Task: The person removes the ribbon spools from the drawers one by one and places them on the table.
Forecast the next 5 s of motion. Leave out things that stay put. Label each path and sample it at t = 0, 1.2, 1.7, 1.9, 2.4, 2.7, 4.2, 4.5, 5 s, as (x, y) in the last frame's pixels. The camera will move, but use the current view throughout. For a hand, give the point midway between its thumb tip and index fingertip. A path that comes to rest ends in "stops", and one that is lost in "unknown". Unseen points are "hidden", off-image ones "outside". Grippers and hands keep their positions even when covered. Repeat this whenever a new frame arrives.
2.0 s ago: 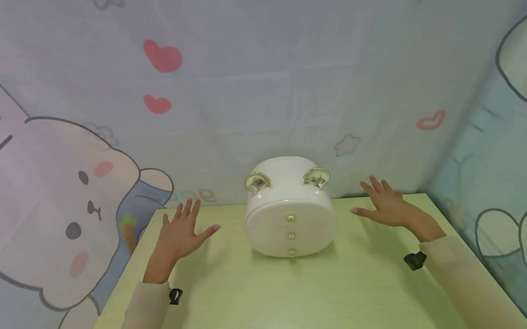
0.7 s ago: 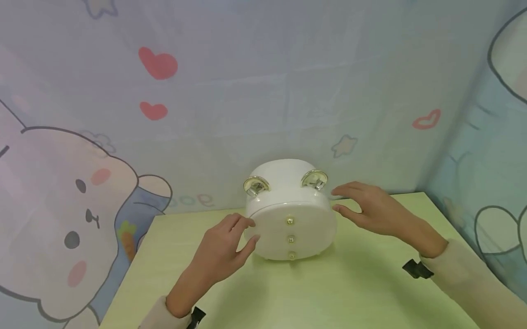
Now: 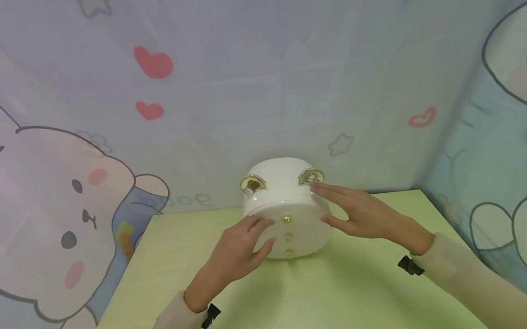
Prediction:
white arched top drawer with pearl knob: (287, 218) (287, 218) (288, 217) (288, 217) (288, 218) (288, 218) (288, 226) (288, 230) (289, 237)
dark green ribbon spool: hidden hidden hidden hidden hidden hidden (284, 210) (285, 215) (285, 222)
left hand: (272, 228) (283, 220) (284, 216) (285, 216) (284, 216) (284, 215) (284, 229) (285, 238) (286, 247)

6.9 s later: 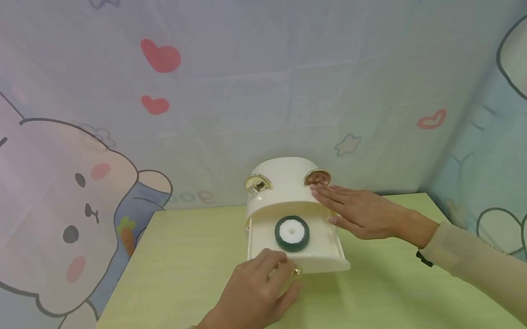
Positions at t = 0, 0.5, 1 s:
left hand: (293, 267) (278, 246) (282, 228)

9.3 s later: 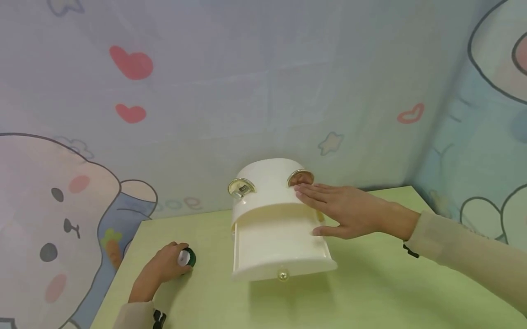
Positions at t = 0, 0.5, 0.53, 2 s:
left hand: (193, 251) (192, 252) (193, 252) (208, 249)

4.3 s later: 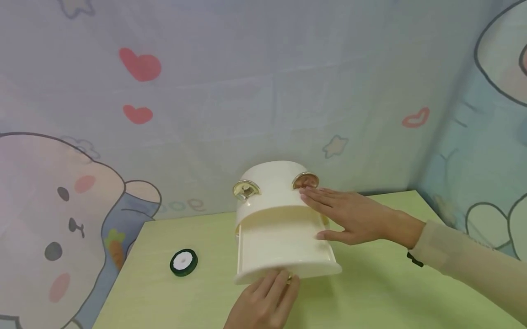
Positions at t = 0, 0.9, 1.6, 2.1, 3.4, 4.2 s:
white arched top drawer with pearl knob: (287, 251) (287, 246) (285, 239) (284, 233) (281, 224) (281, 224)
left hand: (290, 275) (289, 267) (285, 252) (283, 240) (280, 223) (280, 225)

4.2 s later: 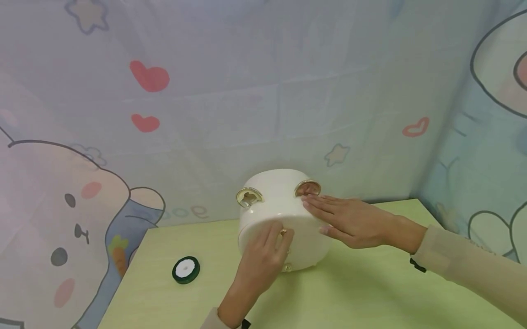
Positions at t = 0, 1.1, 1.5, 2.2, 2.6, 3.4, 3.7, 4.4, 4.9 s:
white rectangular middle drawer with pearl knob: (289, 251) (289, 251) (284, 252) (283, 252) (284, 254) (285, 258) (286, 260) stops
left hand: (283, 231) (287, 252) (285, 248) (285, 244) (286, 245) (287, 256) (288, 263) stops

